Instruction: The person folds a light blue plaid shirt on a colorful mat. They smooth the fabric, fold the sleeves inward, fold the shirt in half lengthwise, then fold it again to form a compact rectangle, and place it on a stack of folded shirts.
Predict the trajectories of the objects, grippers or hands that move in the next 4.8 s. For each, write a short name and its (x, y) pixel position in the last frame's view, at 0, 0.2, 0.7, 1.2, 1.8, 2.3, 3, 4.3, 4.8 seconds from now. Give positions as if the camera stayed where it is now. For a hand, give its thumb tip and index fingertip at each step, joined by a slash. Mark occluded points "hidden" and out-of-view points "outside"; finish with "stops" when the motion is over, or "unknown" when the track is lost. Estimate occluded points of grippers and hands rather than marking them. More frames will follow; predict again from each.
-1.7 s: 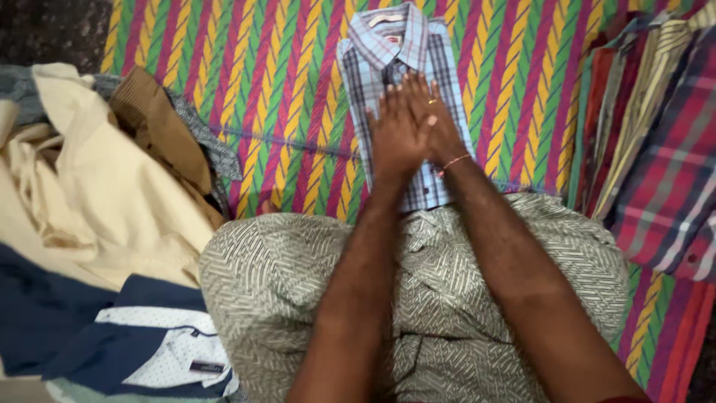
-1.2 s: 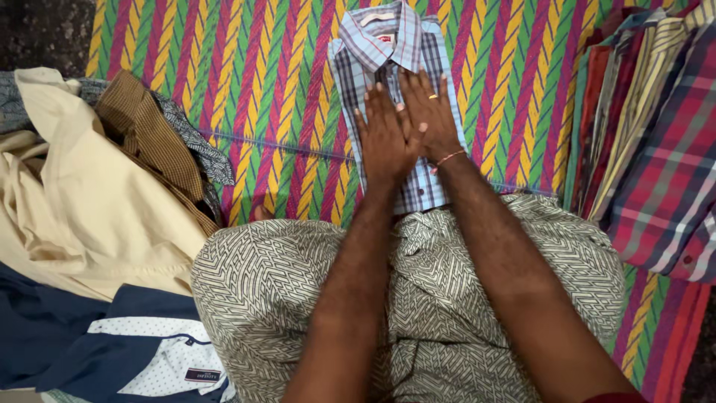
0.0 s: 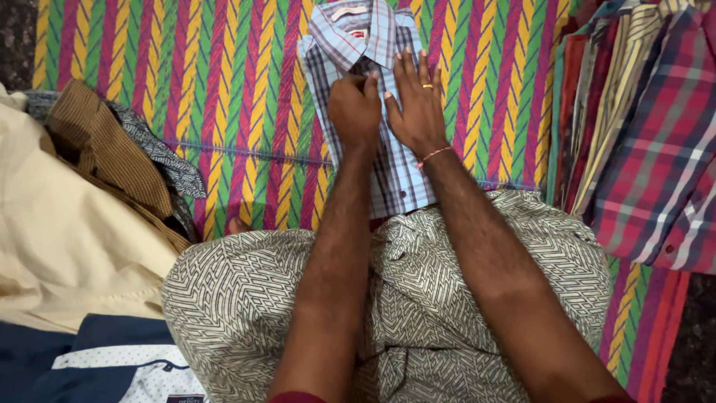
left hand: (375, 72)/(364, 82) (375, 67)/(362, 79) (362, 70)/(352, 67) (360, 74)/(353, 72) (395, 117)/(380, 84) (388, 96)/(370, 76) (385, 92)/(357, 58) (379, 87)/(364, 47) (379, 91)/(356, 46)
right hand: (388, 96)/(400, 55) (390, 92)/(401, 54) (396, 90)/(407, 56) (392, 101)/(387, 80) (390, 108)/(389, 75) (419, 58)/(443, 26) (337, 30)/outside (373, 197)/(365, 151) (373, 251)/(352, 237)

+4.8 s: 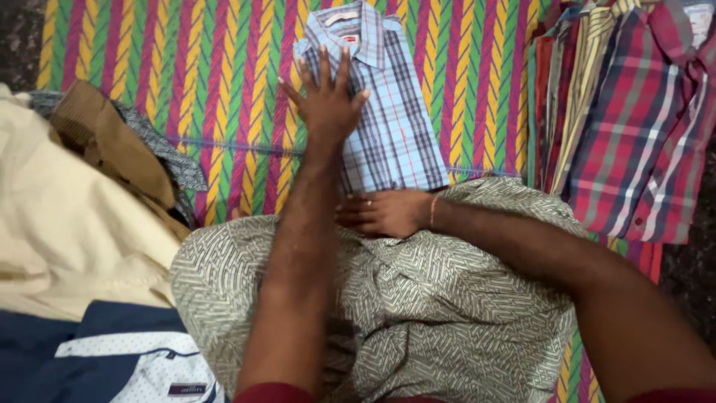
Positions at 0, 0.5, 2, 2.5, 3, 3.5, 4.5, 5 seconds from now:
light blue plaid shirt: (370, 105) (370, 105) outside (417, 76) (382, 144) (369, 149) (366, 142) (365, 137)
left hand: (366, 91)/(344, 51) (287, 146)/(247, 129) (253, 152)/(289, 126) (265, 120)/(272, 119) (306, 146)/(312, 131) (341, 167)/(326, 150) (300, 153)/(273, 151) (295, 149)/(280, 157)
right hand: (367, 238)/(347, 226) (401, 214)/(373, 199) unknown

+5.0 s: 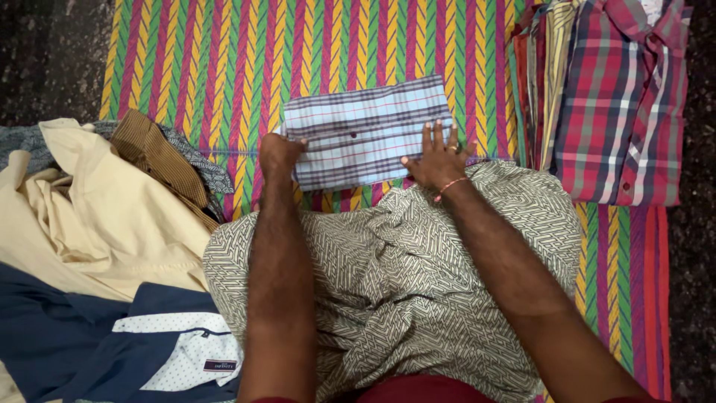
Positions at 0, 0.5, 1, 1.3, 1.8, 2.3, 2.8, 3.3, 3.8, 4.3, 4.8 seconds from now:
left hand: (307, 143)/(294, 151) (305, 140)/(286, 139) (307, 123)/(276, 109) (304, 108)/(286, 96) (291, 106)/(276, 98) (343, 105)/(336, 88) (383, 131)/(372, 106) (369, 118)/(347, 97) (385, 119)/(372, 94) (377, 118)/(356, 96) (341, 111)/(312, 94)
right hand: (402, 156)/(428, 124) (406, 147)/(441, 119) (403, 139)/(427, 111) (399, 144)/(419, 112) (399, 146)/(419, 114) (402, 117)/(413, 88) (385, 131)/(383, 103) (406, 105)/(420, 82) (382, 120)/(384, 94) (389, 112)/(401, 87) (427, 96)/(446, 74)

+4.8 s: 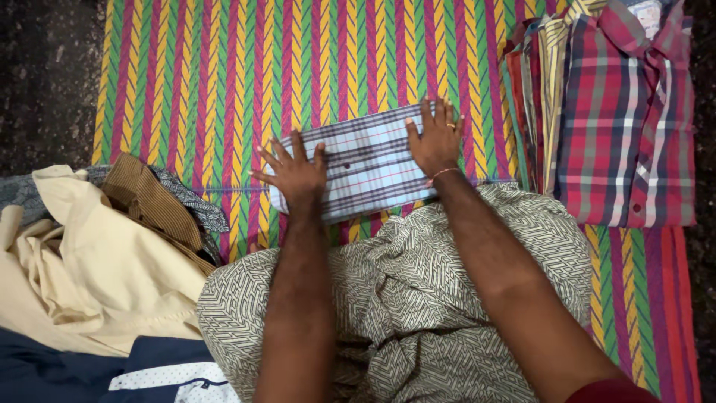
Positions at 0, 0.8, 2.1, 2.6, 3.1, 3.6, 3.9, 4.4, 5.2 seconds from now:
left hand: (320, 144)/(290, 127) (350, 167)/(320, 147) (376, 175)/(349, 149) (372, 177)/(348, 151) (343, 169)/(314, 151) (345, 161)/(303, 146) (388, 169)/(357, 138) (379, 174)/(358, 148) (336, 152)/(304, 136)
right hand: (409, 121)/(428, 96) (369, 169)/(385, 134) (372, 174)/(368, 146) (375, 175)/(377, 143) (402, 160)/(415, 129) (439, 136)/(465, 115) (391, 154)/(402, 120) (375, 170)/(373, 140) (419, 136)/(443, 110)

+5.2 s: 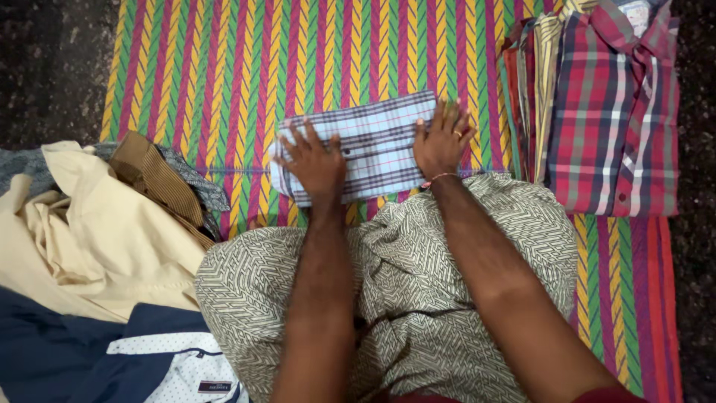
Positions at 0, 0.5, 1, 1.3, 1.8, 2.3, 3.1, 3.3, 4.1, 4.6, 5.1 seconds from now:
left hand: (336, 134)/(305, 118) (364, 139)/(350, 119) (342, 133)/(317, 111) (323, 118)/(288, 104) (372, 149)/(345, 124) (328, 154)/(300, 134) (371, 154)/(346, 128) (370, 159)/(346, 134) (325, 153)/(284, 139) (367, 144)/(343, 118) (347, 141)/(327, 117)
right hand: (416, 121)/(439, 96) (367, 140)/(365, 114) (391, 113)/(408, 88) (416, 100)/(437, 80) (370, 144)/(376, 114) (404, 139)/(420, 110) (372, 150)/(375, 118) (364, 158)/(360, 128) (421, 136)/(433, 112) (364, 143)/(361, 116) (363, 135)/(373, 107)

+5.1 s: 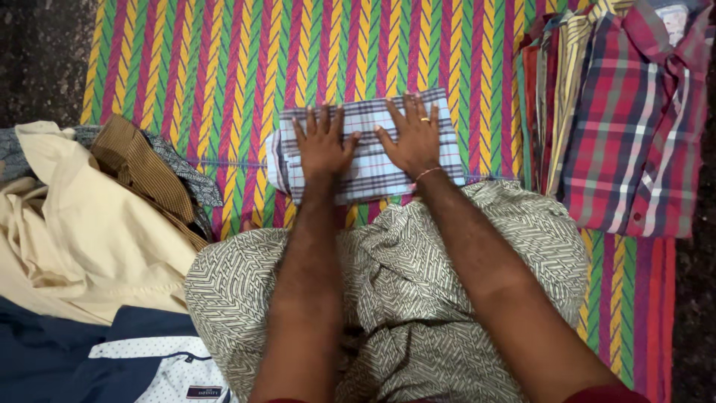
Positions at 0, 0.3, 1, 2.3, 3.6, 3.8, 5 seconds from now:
left hand: (359, 133)/(338, 105) (340, 125)/(318, 104) (381, 144)/(355, 112) (387, 150)/(366, 114) (322, 125)/(300, 105) (295, 116)/(271, 105) (289, 101)/(274, 103)
right hand: (376, 128)/(389, 98) (393, 114)/(415, 87) (395, 133)/(405, 101) (380, 143)/(382, 113) (433, 109)/(453, 85) (441, 105)/(451, 85) (444, 83)/(451, 84)

